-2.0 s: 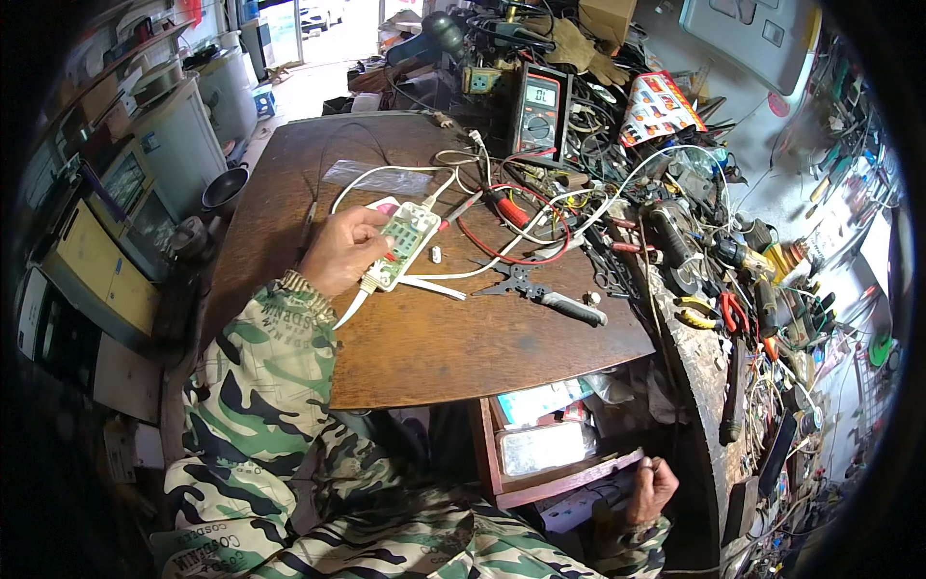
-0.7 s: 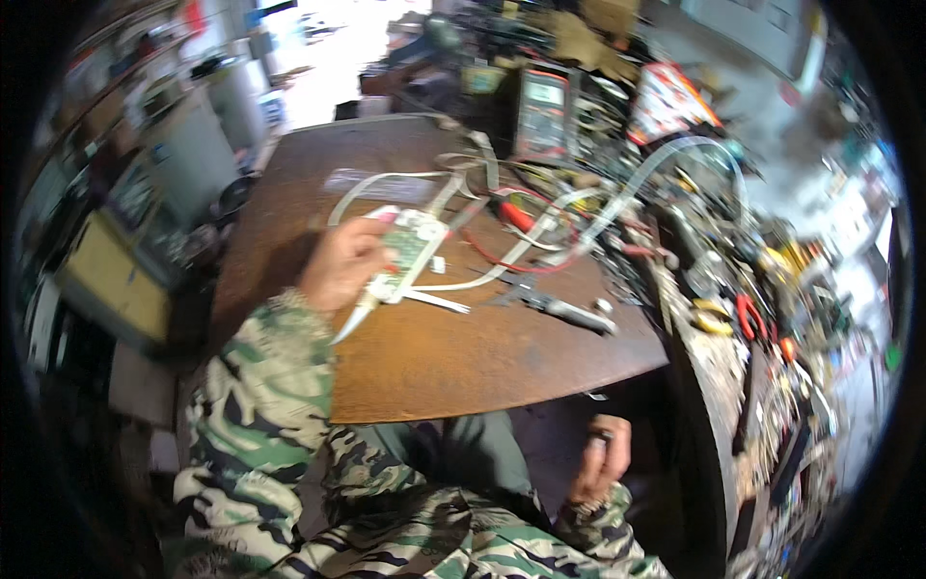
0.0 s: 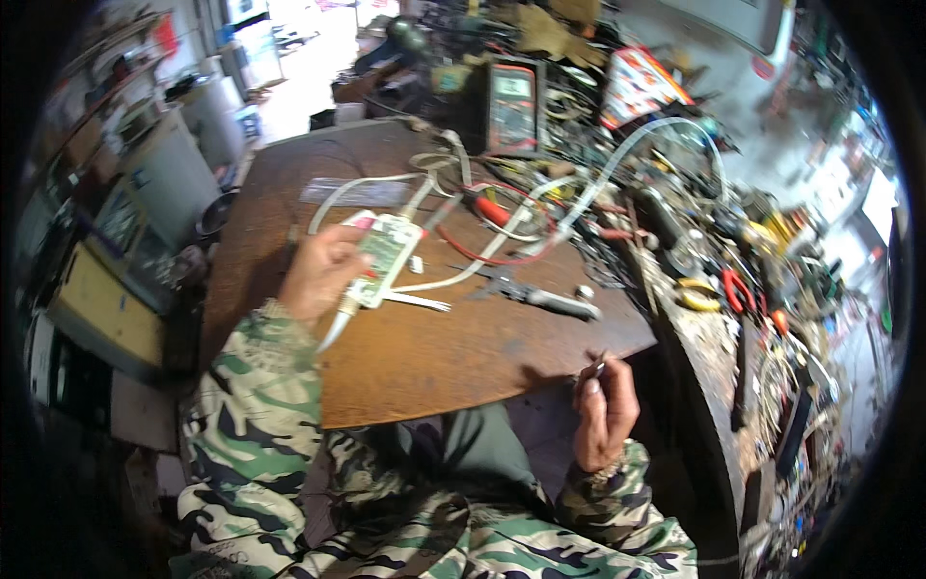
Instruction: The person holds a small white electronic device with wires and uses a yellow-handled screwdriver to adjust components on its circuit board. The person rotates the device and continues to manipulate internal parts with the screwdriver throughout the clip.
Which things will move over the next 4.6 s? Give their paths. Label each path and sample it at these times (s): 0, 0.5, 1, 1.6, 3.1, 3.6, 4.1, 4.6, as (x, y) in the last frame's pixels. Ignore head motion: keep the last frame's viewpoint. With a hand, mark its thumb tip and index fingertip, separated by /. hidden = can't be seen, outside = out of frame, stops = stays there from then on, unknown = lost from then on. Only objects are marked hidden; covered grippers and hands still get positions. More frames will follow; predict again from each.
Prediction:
white wired controller with exposed circuit board: (383, 258) (362, 242) (356, 219) (358, 232) (351, 229) (350, 229) (353, 228) (358, 230)
yellow-handled screwdriver: (596, 368) (459, 194) (439, 208) (438, 211) (434, 217) (432, 219) (434, 212) (440, 214)
left hand: (369, 258)/(369, 237) (348, 255)/(350, 234) (348, 248)/(357, 228) (367, 244)/(374, 224) (364, 244)/(362, 219) (363, 242)/(363, 221) (367, 241)/(370, 220) (371, 242)/(372, 221)
right hand: (595, 381)/(592, 354) (464, 179)/(440, 162) (431, 201)/(411, 212) (419, 209)/(405, 211) (412, 216)/(400, 215) (411, 218)/(402, 218) (419, 206)/(418, 218) (418, 207)/(418, 215)

